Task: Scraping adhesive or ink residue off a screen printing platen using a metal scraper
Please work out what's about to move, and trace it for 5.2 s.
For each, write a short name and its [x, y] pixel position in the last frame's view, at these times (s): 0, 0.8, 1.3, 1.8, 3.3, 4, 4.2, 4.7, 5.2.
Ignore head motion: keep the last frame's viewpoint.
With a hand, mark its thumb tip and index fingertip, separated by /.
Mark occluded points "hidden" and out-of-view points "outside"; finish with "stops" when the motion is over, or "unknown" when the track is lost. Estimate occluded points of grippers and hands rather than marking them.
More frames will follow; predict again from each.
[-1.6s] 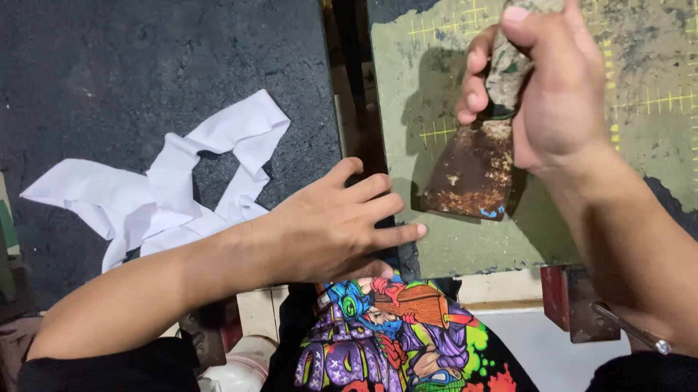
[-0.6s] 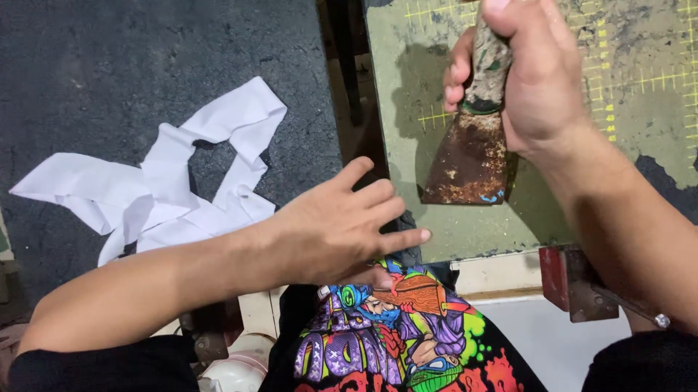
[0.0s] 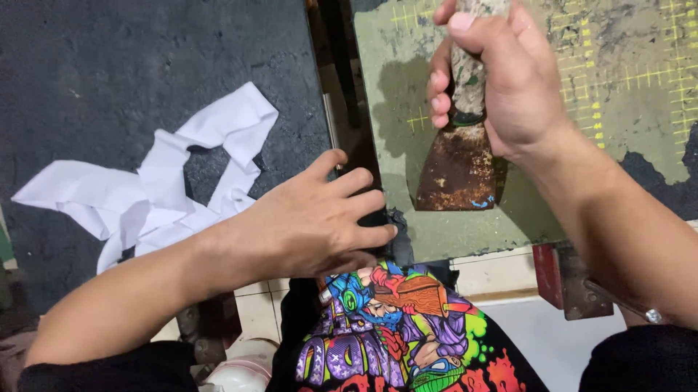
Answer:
rusty metal scraper: [466, 118] [472, 114] [476, 112] [470, 117] [484, 105] [483, 105] [485, 103] [489, 102] [491, 100]
left hand: [376, 261]/[391, 230] [378, 261]/[404, 222] [375, 268]/[379, 233] [391, 264]/[403, 214] [394, 219]/[408, 191] [401, 208]/[397, 205] [405, 209]/[385, 216] [398, 203]/[380, 195] [372, 224]/[398, 193]
right hand: [455, 20]/[446, 15] [466, 9]/[453, 10] [466, 6]/[460, 13] [461, 14]/[476, 38] [484, 0]/[498, 31] [483, 2]/[495, 35] [485, 4]/[492, 42] outside/[498, 20] outside/[500, 32]

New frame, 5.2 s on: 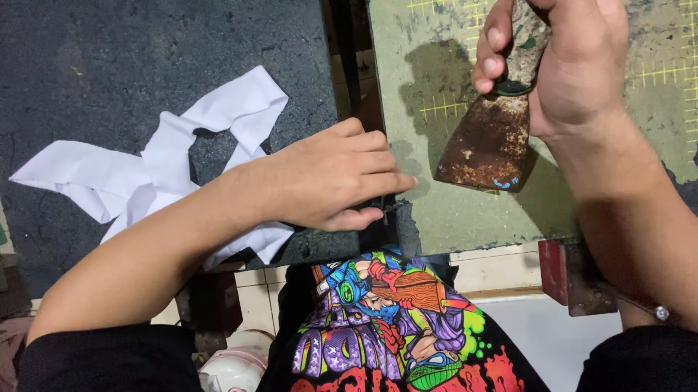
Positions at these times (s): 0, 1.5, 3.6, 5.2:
rusty metal scraper: [509, 93] [498, 95] [545, 53] [574, 49]
left hand: [381, 216]/[408, 186] [427, 213]/[413, 215] outside unknown
right hand: outside/[522, 22] outside outside outside

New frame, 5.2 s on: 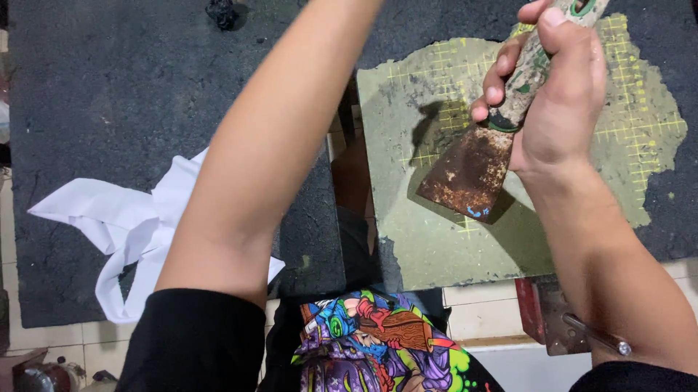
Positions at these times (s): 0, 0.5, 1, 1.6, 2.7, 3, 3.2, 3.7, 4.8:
rusty metal scraper: [501, 122] [501, 119] [498, 125] [508, 123] [438, 176] [419, 169] [401, 163] [401, 160] [403, 171]
right hand: [551, 18]/[527, 19] [543, 20]/[522, 19] [545, 21]/[522, 22] [547, 16]/[516, 19] [445, 81]/[422, 112] [418, 90]/[408, 100] [400, 76]/[394, 91] [395, 79]/[395, 86] [411, 108]/[400, 152]

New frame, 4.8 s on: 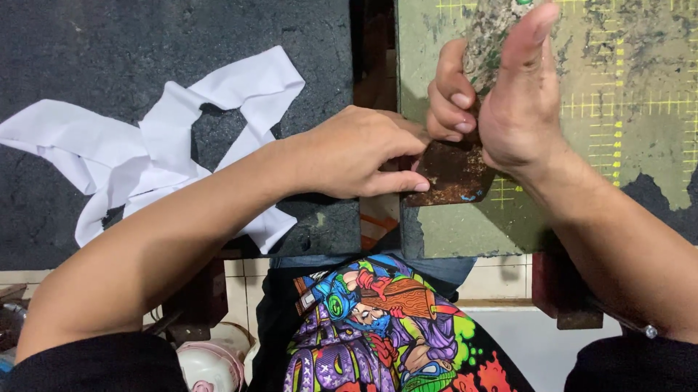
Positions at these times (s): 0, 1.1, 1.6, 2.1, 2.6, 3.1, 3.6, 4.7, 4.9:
rusty metal scraper: [470, 122] [470, 128] [463, 130] [464, 126] [460, 132] [476, 123] [479, 130] [476, 136] [491, 126]
left hand: [428, 187]/[399, 169] [429, 179]/[402, 161] [426, 188]/[401, 169] [424, 181]/[396, 161] [421, 191]/[392, 170] [436, 181]/[407, 169] [437, 185]/[409, 170] [435, 195]/[409, 177] [442, 180]/[416, 167]
right hand: [548, 19]/[475, 97] [513, 13]/[479, 47] [509, 15]/[470, 11] [512, 7]/[480, 35] [503, 12]/[466, 21] outside/[491, 21] [526, 22]/[499, 42] [523, 19]/[491, 29] [553, 4]/[514, 23]

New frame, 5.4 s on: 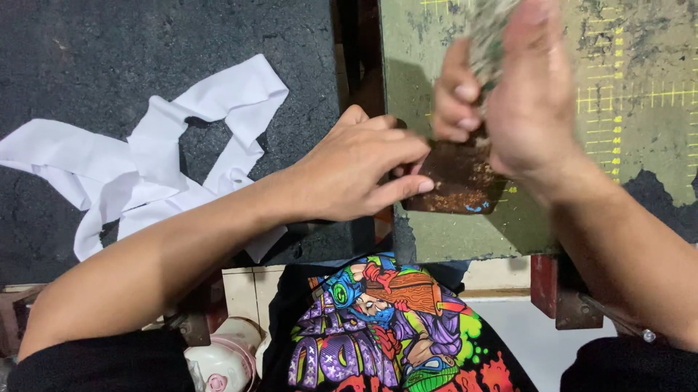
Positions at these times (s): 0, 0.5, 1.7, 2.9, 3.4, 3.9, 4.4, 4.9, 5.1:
rusty metal scraper: [476, 133] [466, 140] [452, 143] [446, 135] [444, 138] [441, 142] [534, 98] [528, 114] [518, 125]
left hand: [432, 190]/[405, 177] [424, 200]/[396, 182] [415, 205]/[389, 190] [412, 193]/[384, 177] [411, 197]/[387, 182] [408, 201]/[383, 185] [397, 239]/[398, 168] [402, 223]/[389, 193] [398, 251]/[407, 222]
right hand: [539, 6]/[475, 84] [519, 28]/[479, 30] [494, 25]/[450, 55] [488, 22]/[453, 24] [474, 22]/[449, 35] [463, 27]/[446, 42] [616, 3]/[567, 31] [581, 20]/[556, 44] [607, 29]/[549, 41]

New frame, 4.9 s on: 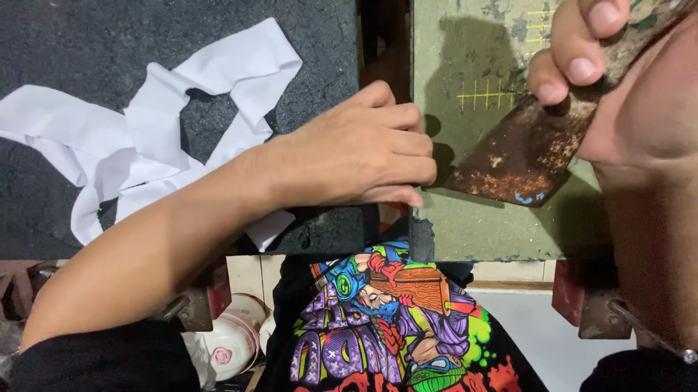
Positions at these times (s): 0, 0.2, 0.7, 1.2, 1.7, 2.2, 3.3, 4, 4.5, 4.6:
rusty metal scraper: [578, 96] [570, 107] [570, 93] [512, 124] [512, 124] [506, 132] [503, 145] [510, 145] [507, 152] [505, 155]
left hand: [425, 213]/[410, 180] [420, 243]/[428, 212] [434, 229]/[394, 223] [421, 207]/[409, 209] [432, 195]/[412, 175] [448, 187]/[407, 179] [446, 197]/[411, 184] [446, 196]/[411, 189] [443, 208]/[407, 196] [445, 210]/[410, 199]
right hand: outside/[622, 14] outside/[618, 7] outside/[591, 29] outside/[503, 44] outside/[535, 3] outside/[526, 11] [590, 26]/[496, 21] [603, 22]/[510, 22] [609, 51]/[493, 43] [604, 45]/[491, 40]

